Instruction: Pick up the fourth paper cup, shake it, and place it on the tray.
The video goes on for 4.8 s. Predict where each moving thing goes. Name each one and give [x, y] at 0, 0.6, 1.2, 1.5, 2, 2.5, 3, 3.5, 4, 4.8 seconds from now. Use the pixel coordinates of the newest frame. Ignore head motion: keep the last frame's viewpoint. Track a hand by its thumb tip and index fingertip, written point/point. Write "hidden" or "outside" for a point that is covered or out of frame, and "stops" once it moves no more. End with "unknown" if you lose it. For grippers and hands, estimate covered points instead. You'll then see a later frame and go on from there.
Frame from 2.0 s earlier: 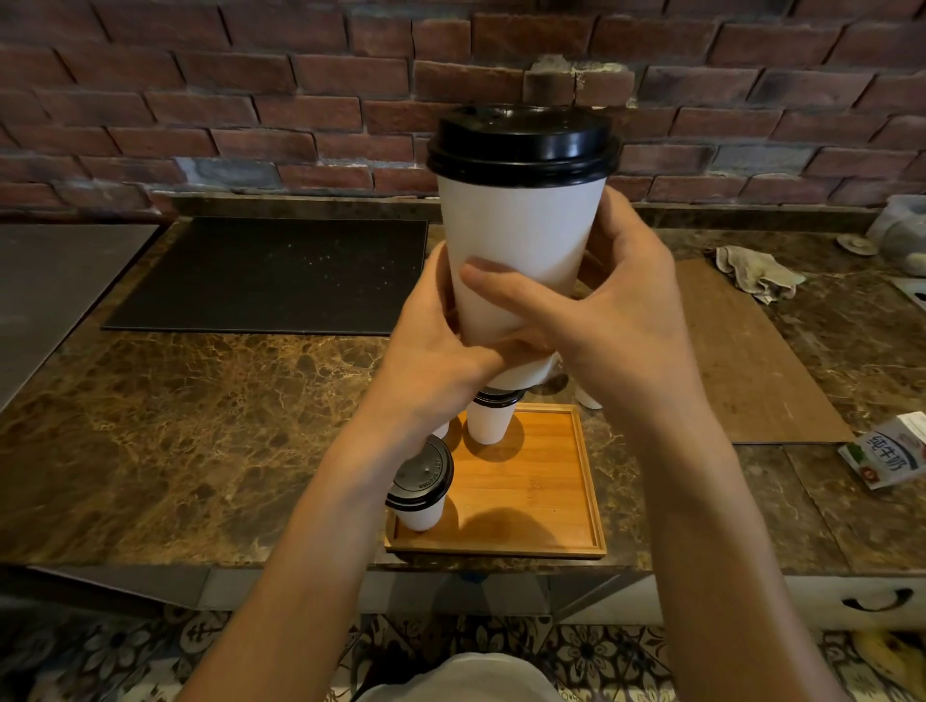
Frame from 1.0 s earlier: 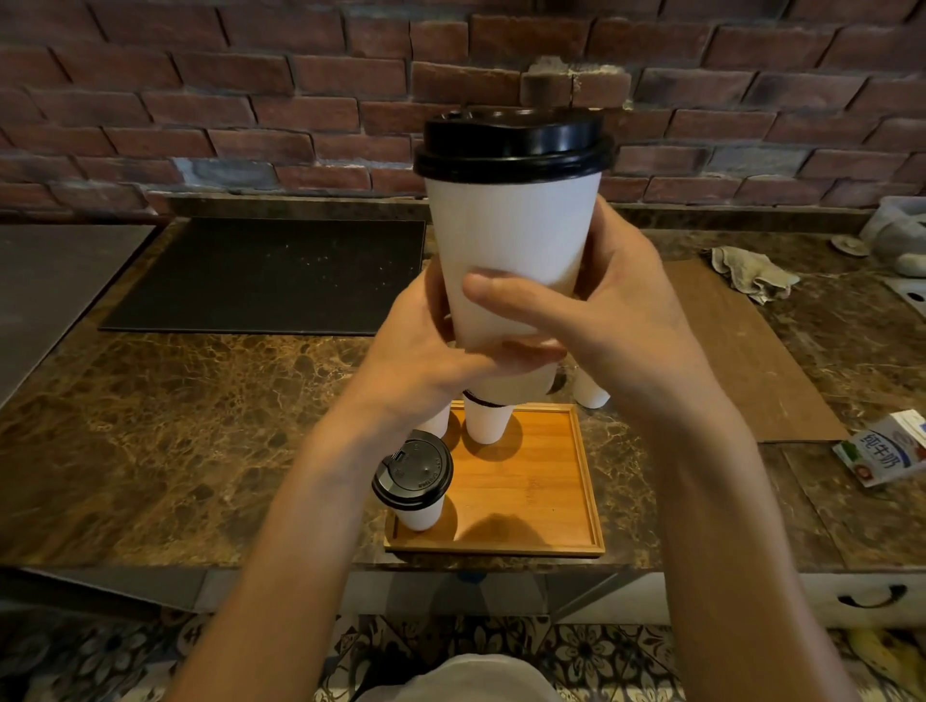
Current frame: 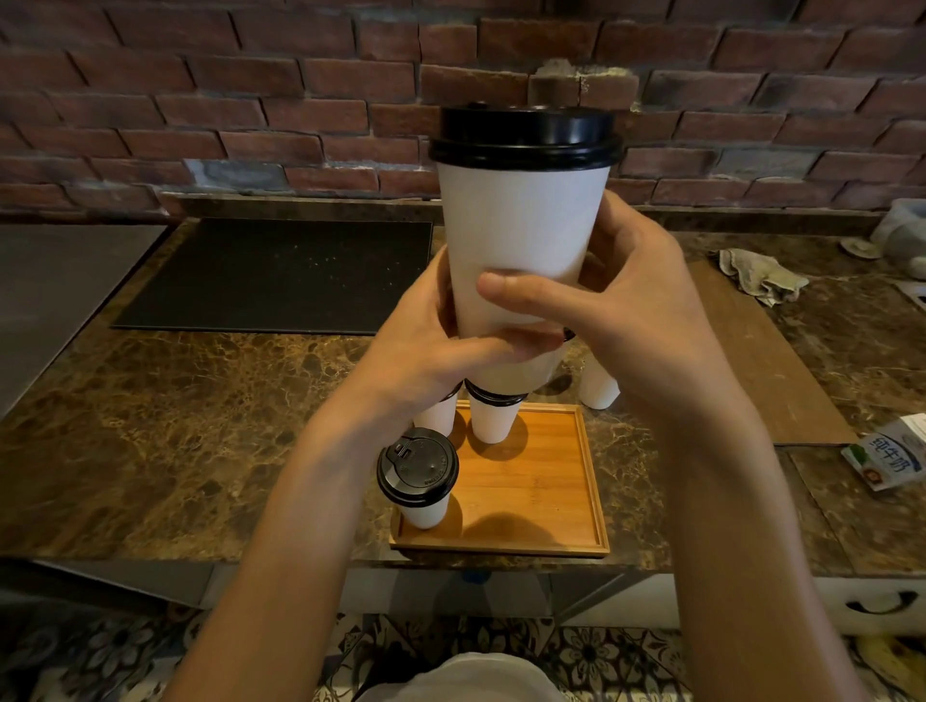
white paper cup with black lid: [519, 243] [519, 263] [513, 257] [525, 243] [517, 259] [513, 249] [512, 250] [510, 249] [498, 256] [502, 247]
left hand: [538, 350]/[519, 249] [538, 370]/[523, 267] [535, 348]/[507, 260] [534, 336]/[513, 239] [531, 356]/[528, 260] [547, 349]/[509, 242] [534, 338]/[499, 242] [545, 350]/[514, 238] [524, 356]/[509, 253] [533, 345]/[497, 235]
right hand: [490, 283]/[524, 192] [497, 311]/[516, 203] [462, 276]/[529, 197] [479, 255]/[529, 188] [491, 292]/[513, 199] [483, 266]/[523, 180] [471, 259]/[525, 186] [489, 268]/[518, 183] [485, 285]/[500, 194] [449, 262]/[521, 177]

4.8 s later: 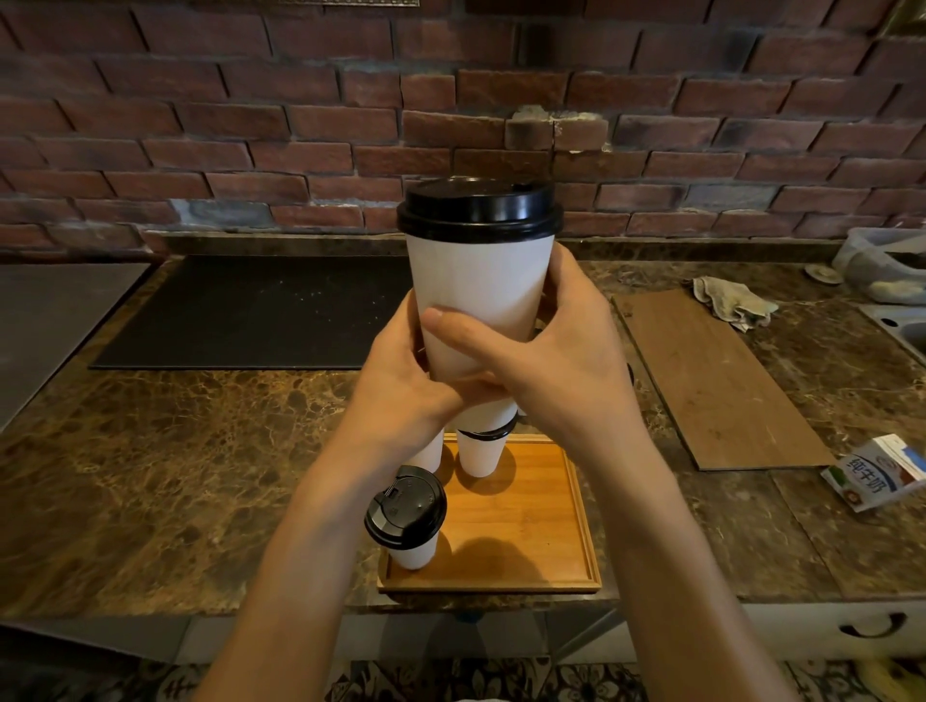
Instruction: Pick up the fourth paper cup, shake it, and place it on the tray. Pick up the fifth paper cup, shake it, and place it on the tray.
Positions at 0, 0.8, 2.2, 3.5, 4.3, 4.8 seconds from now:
white paper cup with black lid: [480, 297] [496, 302] [536, 495] [486, 511] stops
white paper cup with black lid: [532, 395] [532, 395] [532, 395] [532, 395] [512, 343] [508, 340]
left hand: [513, 390]/[476, 284] [502, 393]/[480, 290] [376, 521]/[349, 479] [379, 522]/[349, 477] [373, 538]/[352, 476] [366, 541]/[350, 473]
right hand: [430, 314]/[496, 231] [456, 333]/[504, 237] [493, 521]/[556, 460] [471, 562]/[506, 462] [500, 384]/[551, 365] [500, 376]/[548, 355]

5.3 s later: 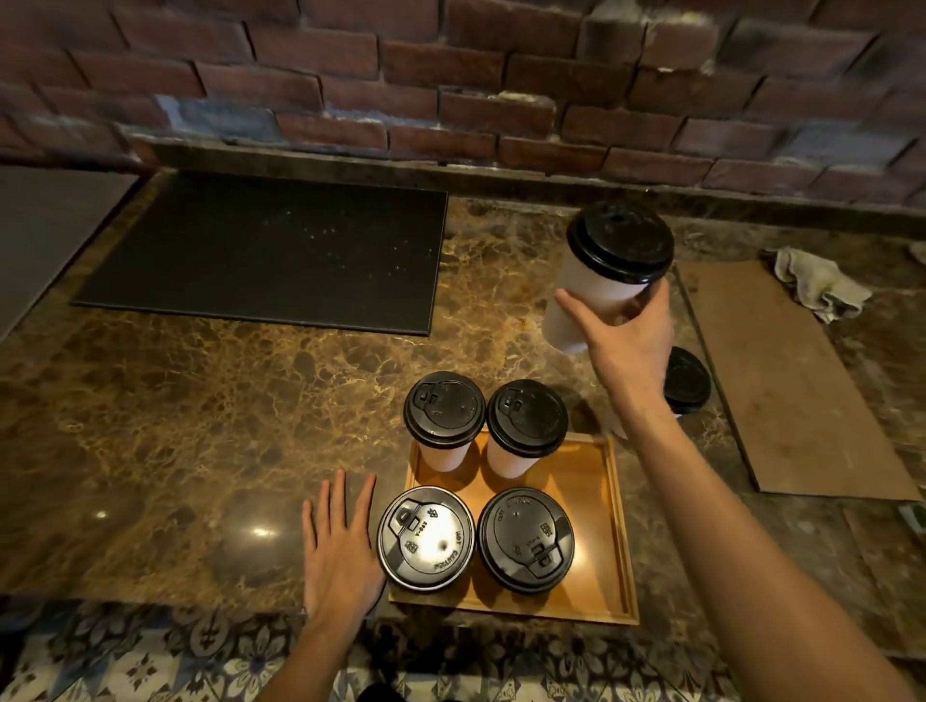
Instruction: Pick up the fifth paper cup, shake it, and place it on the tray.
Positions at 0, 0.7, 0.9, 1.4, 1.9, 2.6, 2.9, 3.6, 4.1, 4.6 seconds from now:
white paper cup with black lid: [606, 276] [687, 469] [643, 567] [634, 515] [625, 491] [674, 526] [659, 526] [594, 386] [598, 367] [571, 342]
left hand: [385, 525]/[362, 468] [386, 520]/[360, 469] [355, 492]/[343, 465] [520, 637]/[518, 377] [595, 582]/[626, 445] [699, 608]/[621, 411] [684, 620]/[630, 413] [660, 471]/[543, 317] [665, 473]/[552, 295] [638, 450]/[533, 288]
right hand: [559, 292]/[629, 257] [559, 546]/[676, 335] [515, 633]/[645, 374] [549, 621]/[599, 339] [570, 625]/[594, 388] [518, 336]/[495, 327] [529, 324]/[483, 305] [480, 178]/[481, 158] [507, 140]/[478, 135] [492, 108]/[463, 118]

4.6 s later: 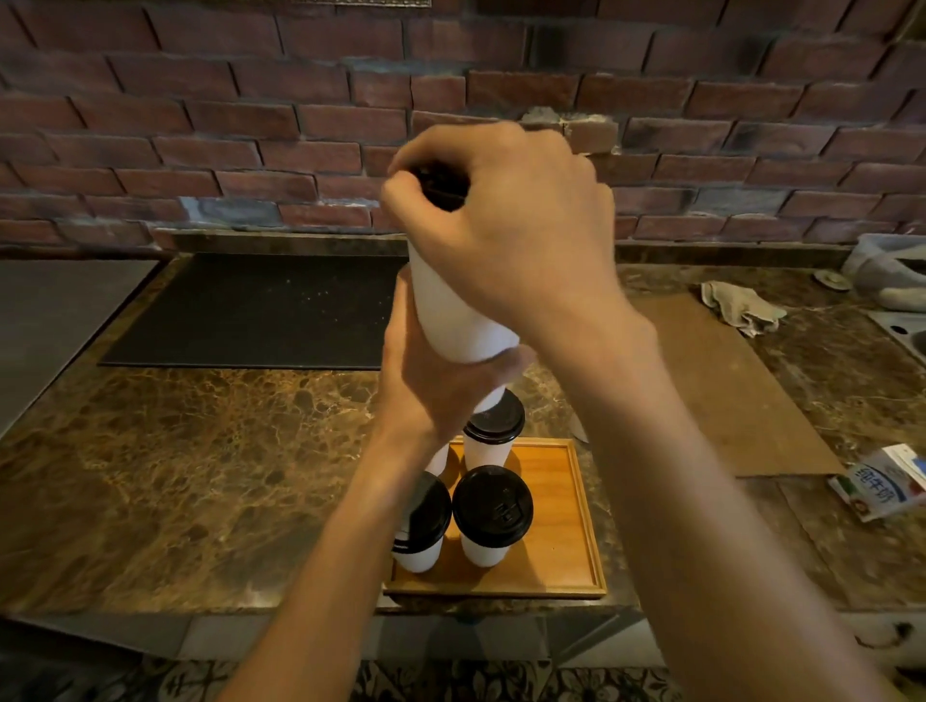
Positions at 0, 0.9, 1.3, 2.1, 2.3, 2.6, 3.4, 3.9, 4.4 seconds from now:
white paper cup with black lid: [466, 287] [483, 306] [482, 296] [474, 278] [474, 294] [474, 286] [479, 295] [482, 273] [483, 289]
left hand: [529, 367]/[455, 275] [526, 394]/[489, 293] [529, 391]/[500, 291] [535, 352]/[454, 250] [526, 380]/[472, 267] [528, 353]/[471, 260] [524, 365]/[483, 266] [529, 339]/[466, 240] [522, 342]/[467, 244]
right hand: [398, 167]/[393, 175] [403, 201]/[406, 202] [396, 173]/[378, 182] [409, 151]/[394, 168] [418, 186]/[387, 186] [393, 172]/[398, 180] [399, 157]/[412, 114] [450, 273]/[493, 225] [427, 294]/[490, 232]

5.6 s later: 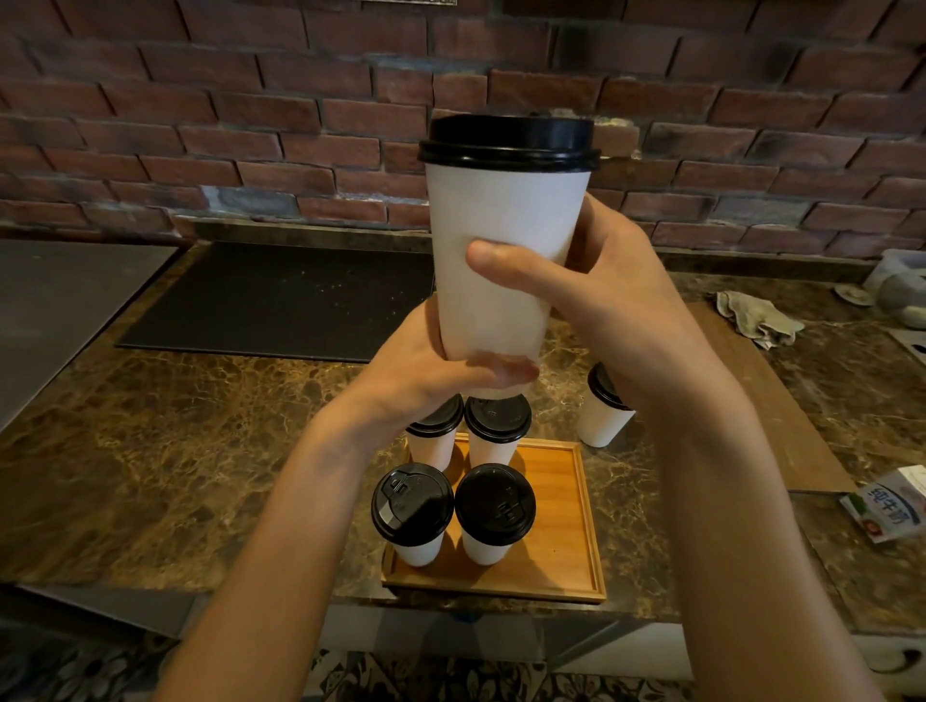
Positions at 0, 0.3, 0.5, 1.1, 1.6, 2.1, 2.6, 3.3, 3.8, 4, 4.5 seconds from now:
white paper cup with black lid: [502, 253] [507, 242] [511, 246] [497, 266] [493, 271] [499, 253] [511, 241] [511, 259] [506, 243] [504, 240] [513, 237]
left hand: [526, 379]/[517, 302] [538, 353]/[497, 263] [539, 358]/[498, 265] [523, 371]/[521, 275] [513, 361]/[512, 275] [534, 326]/[492, 246] [538, 324]/[506, 246] [524, 364]/[527, 263] [538, 327]/[499, 232] [541, 314]/[490, 223] [544, 315]/[491, 213]
right hand: [476, 252]/[502, 188] [456, 236]/[523, 172] [458, 234]/[532, 175] [480, 275]/[495, 192] [481, 277]/[486, 210] [452, 261]/[508, 197] [464, 245]/[523, 177] [503, 283]/[496, 198] [479, 258]/[504, 186] [464, 252]/[515, 188] [468, 238]/[529, 175]

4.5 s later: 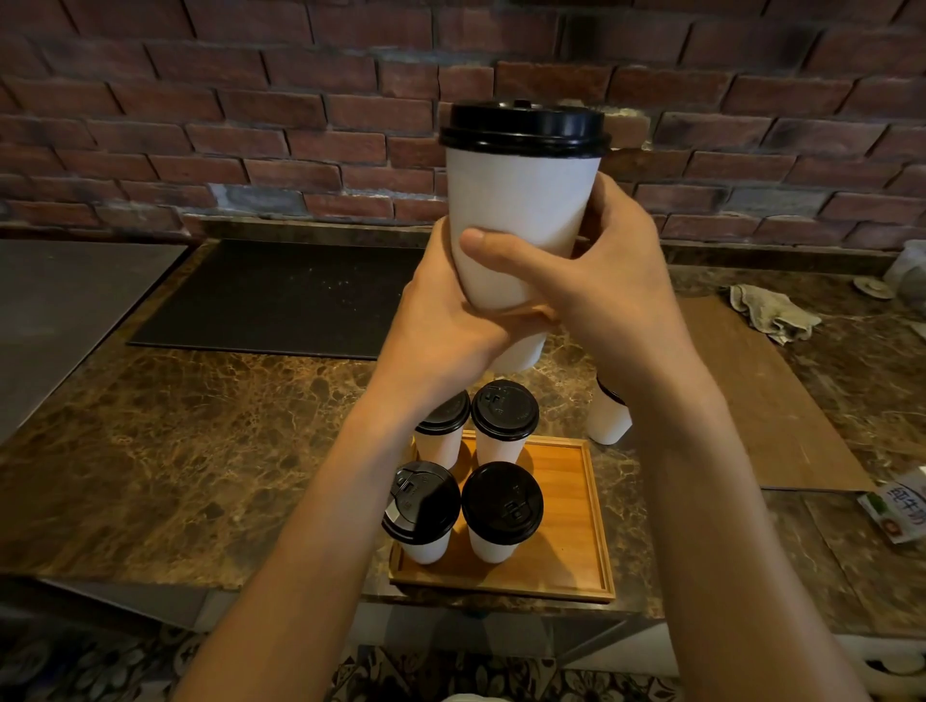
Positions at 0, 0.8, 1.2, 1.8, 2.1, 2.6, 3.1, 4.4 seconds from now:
left hand: [551, 312]/[496, 207] [538, 342]/[522, 244] [552, 320]/[496, 216] [549, 323]/[508, 221] [555, 356]/[531, 238] [539, 341]/[519, 236] [542, 299]/[482, 215] [540, 338]/[498, 230]
right hand: [472, 233]/[535, 167] [490, 265]/[511, 187] [462, 241]/[526, 176] [475, 231]/[533, 169] [494, 264]/[513, 185] [471, 263]/[505, 185] [448, 245]/[533, 172] [462, 258]/[518, 174]

